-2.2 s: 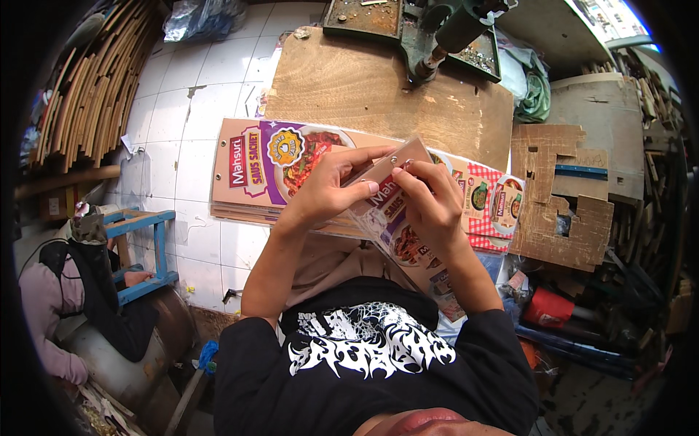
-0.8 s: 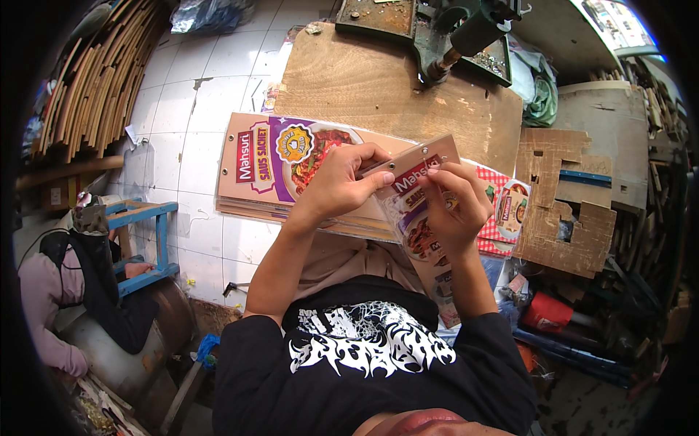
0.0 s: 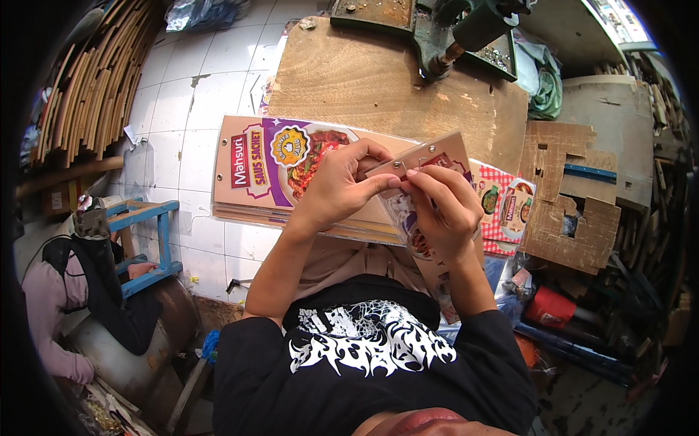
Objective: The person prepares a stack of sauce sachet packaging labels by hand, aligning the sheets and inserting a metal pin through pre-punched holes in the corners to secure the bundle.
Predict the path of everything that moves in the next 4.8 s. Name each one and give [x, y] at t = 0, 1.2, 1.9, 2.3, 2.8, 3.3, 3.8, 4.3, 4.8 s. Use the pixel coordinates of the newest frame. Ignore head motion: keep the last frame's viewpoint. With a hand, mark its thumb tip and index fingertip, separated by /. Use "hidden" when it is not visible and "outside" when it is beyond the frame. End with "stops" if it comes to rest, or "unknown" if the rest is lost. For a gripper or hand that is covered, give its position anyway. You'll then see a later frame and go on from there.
single Mahsuri label sheet: [419, 223] [423, 219] [428, 220] [431, 218] [432, 218] [440, 229] [443, 246] [412, 270] [392, 282]
bent metal pin: hidden hidden hidden hidden hidden [489, 178] [452, 186] [407, 210] [402, 225]
left hand: [395, 179]/[391, 163] [389, 175]/[398, 152] [388, 175]/[393, 155] [387, 175]/[394, 161] [388, 175]/[394, 161] [391, 184]/[396, 170] [386, 202]/[395, 193] [381, 217]/[397, 206] [383, 227]/[399, 200]
right hand: [410, 183]/[414, 172] [414, 188]/[410, 170] [410, 187]/[403, 170] [404, 199]/[394, 181] [409, 191]/[407, 181] [471, 191]/[494, 184] [464, 199]/[459, 180] [418, 224]/[416, 212] [404, 232]/[412, 210]

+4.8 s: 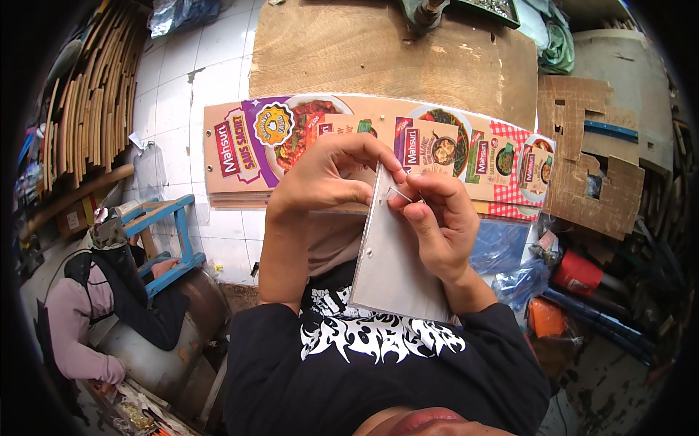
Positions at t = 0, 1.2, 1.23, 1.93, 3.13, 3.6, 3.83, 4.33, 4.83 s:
bent metal pin: [401, 195] [391, 191] [391, 191] [393, 192] [391, 202] stops
right hand: [404, 203]/[410, 176] [391, 200]/[404, 188] [391, 200]/[404, 188] [395, 202]/[405, 195] [393, 211]/[403, 202] [396, 214]/[399, 204] [395, 215]/[398, 204] [391, 208]/[398, 197] [390, 202]/[398, 196]

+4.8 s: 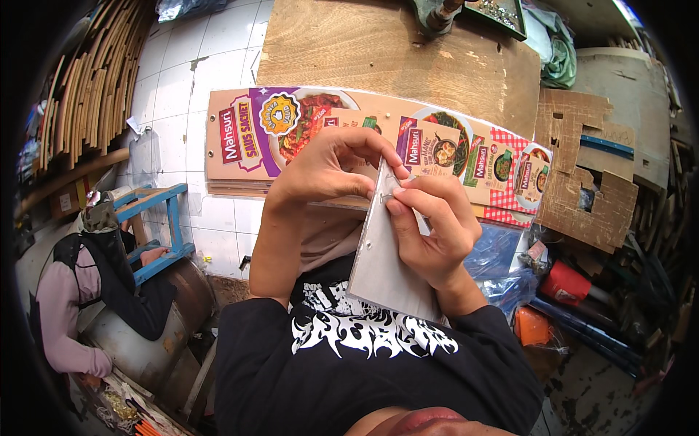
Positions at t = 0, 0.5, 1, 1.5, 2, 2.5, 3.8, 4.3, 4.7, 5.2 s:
right hand: [392, 198]/[402, 192] [392, 200]/[402, 193] [388, 198]/[401, 189] [389, 204]/[402, 194] [381, 225]/[402, 212] [390, 219]/[408, 207] [385, 228]/[401, 199] [388, 228]/[400, 200] [386, 229]/[397, 202] [393, 225]/[399, 201]

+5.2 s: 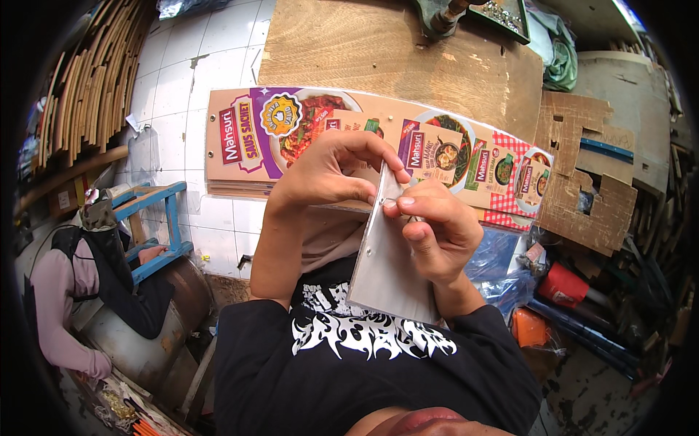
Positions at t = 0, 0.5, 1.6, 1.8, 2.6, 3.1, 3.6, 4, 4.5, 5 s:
single Mahsuri label sheet: [389, 259] [388, 261] [389, 261] [388, 261] [395, 261] [398, 261] [392, 263] [380, 262] [375, 269] [378, 271]
bent metal pin: [391, 201] [392, 201] [395, 205] [395, 205] [400, 200] [402, 198] [398, 199] [374, 202] [366, 208] [365, 213]
left hand: [379, 202]/[397, 165] [380, 200]/[396, 165] [379, 202]/[397, 166] [379, 203]/[397, 166] [380, 204]/[396, 165] [382, 200]/[395, 166] [379, 218]/[398, 167] [354, 219]/[356, 208] [349, 220]/[349, 215] [348, 225]/[352, 222]
right hand: [395, 230]/[402, 206] [401, 223]/[400, 210] [394, 231]/[402, 217] [397, 229]/[404, 216] [419, 213]/[409, 207] [426, 210]/[414, 205] [421, 212]/[411, 207] [387, 219]/[387, 210] [378, 227]/[379, 219] [380, 232]/[381, 226]

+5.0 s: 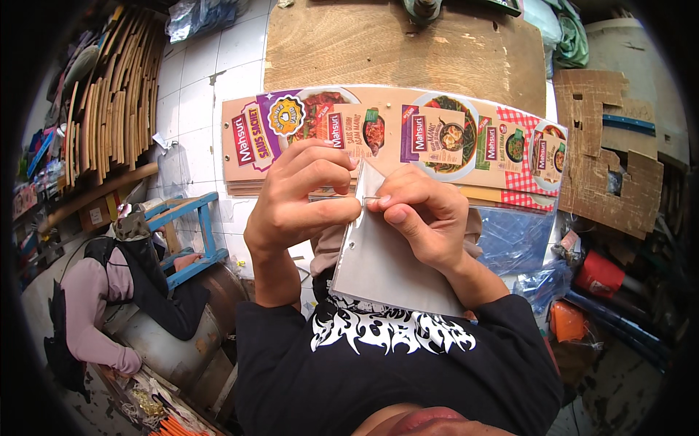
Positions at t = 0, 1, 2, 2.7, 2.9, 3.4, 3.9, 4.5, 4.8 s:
single Mahsuri label sheet: [382, 253] [373, 264] [415, 254] [399, 152] [408, 147] [399, 146] hidden hidden hidden
stack of Mahsuri label sheets: [393, 142] [393, 142] [393, 142] [393, 142] [393, 142] [380, 142] [384, 104] [371, 90] [367, 99]
bent metal pin: [370, 198] [365, 205] [377, 38] stops
left hand: [352, 210]/[353, 206] [348, 217]/[354, 213] [327, 245]/[324, 242] [219, 157]/[224, 159] [231, 149]/[222, 151] [243, 134]/[243, 123] [224, 123]/[200, 91] [176, 130]/[211, 84] [191, 122]/[213, 97]
right hand: [380, 213]/[381, 208] [361, 225]/[363, 216] [397, 38]/[395, 36] [578, 159]/[579, 148] [556, 159]/[556, 151] [556, 163]/[549, 157] [593, 157]/[602, 138] [612, 162]/[595, 133] [608, 151]/[594, 138]

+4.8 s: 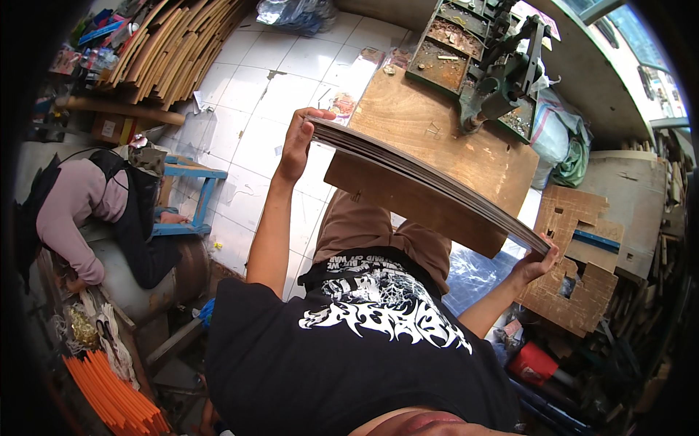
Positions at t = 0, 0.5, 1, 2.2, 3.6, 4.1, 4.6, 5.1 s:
stack of Mahsuri label sheets: [433, 177] [434, 186] [451, 194] [443, 192] [465, 200] [475, 204] [483, 211] [476, 211]
left hand: [307, 121]/[323, 112] [302, 128]/[320, 127] [309, 110]/[318, 124] [320, 127]/[320, 125] [296, 117]/[313, 128] [288, 118]/[305, 126] [283, 119]/[300, 125] [279, 119]/[296, 123]
right hand: [557, 250]/[550, 240] [549, 251]/[547, 245] [555, 244]/[543, 244] [552, 247]/[542, 247] [552, 249]/[542, 248] [557, 263]/[547, 245] [559, 285]/[550, 261] [550, 272]/[548, 263]

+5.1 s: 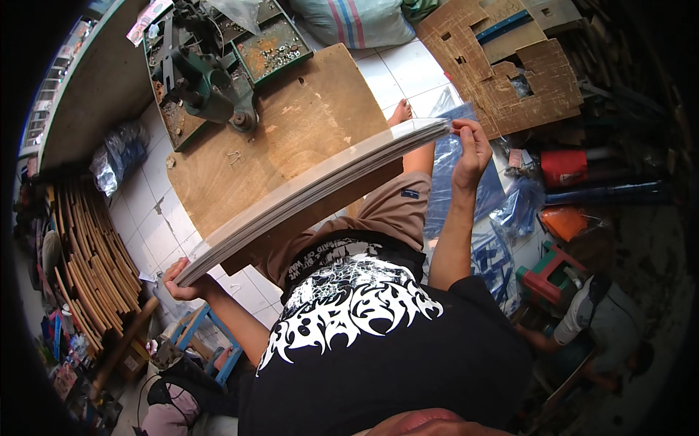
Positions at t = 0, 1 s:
stack of Mahsuri label sheets: [315, 190] [300, 193]
right hand: [467, 128]/[456, 122] [311, 208]/[314, 157]

